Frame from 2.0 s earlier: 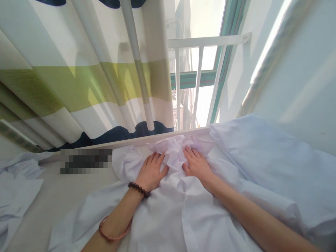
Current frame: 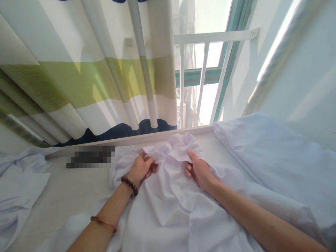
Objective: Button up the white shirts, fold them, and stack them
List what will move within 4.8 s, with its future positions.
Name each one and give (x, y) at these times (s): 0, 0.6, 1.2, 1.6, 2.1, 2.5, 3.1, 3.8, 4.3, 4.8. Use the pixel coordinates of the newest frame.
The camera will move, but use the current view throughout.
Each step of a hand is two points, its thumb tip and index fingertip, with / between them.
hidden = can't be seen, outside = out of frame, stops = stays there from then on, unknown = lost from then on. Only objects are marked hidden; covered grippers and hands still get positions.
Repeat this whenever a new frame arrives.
left hand: (156, 160)/(156, 157) (173, 170)/(172, 158) (175, 162)/(171, 172) (175, 167)/(168, 175) (173, 166)/(174, 170) (175, 166)/(172, 168) (175, 170)/(173, 170) (173, 167)/(172, 164) (174, 168)/(173, 165) (172, 166)/(173, 162)

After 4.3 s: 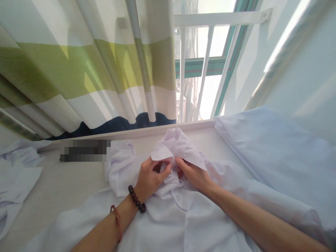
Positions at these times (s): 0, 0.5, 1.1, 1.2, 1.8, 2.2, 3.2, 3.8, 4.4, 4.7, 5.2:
right hand: (174, 158)/(176, 169) (172, 161)/(175, 170) (176, 164)/(175, 172) (175, 161)/(175, 171) (174, 165)/(176, 172) stops

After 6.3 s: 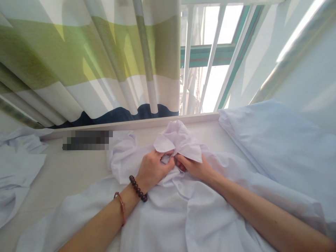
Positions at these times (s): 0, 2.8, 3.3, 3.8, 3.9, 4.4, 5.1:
left hand: (171, 158)/(172, 152) (170, 153)/(170, 156) (173, 157)/(170, 159) unknown

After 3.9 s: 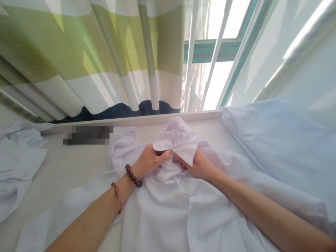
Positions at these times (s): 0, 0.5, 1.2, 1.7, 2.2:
left hand: (170, 151)/(170, 153) (171, 154)/(170, 152) (173, 156)/(171, 154) (174, 157)/(174, 155) (156, 142)/(161, 158)
right hand: (177, 157)/(176, 163) (175, 155)/(178, 162) (176, 158)/(178, 161) (178, 157)/(177, 161) (193, 151)/(188, 150)

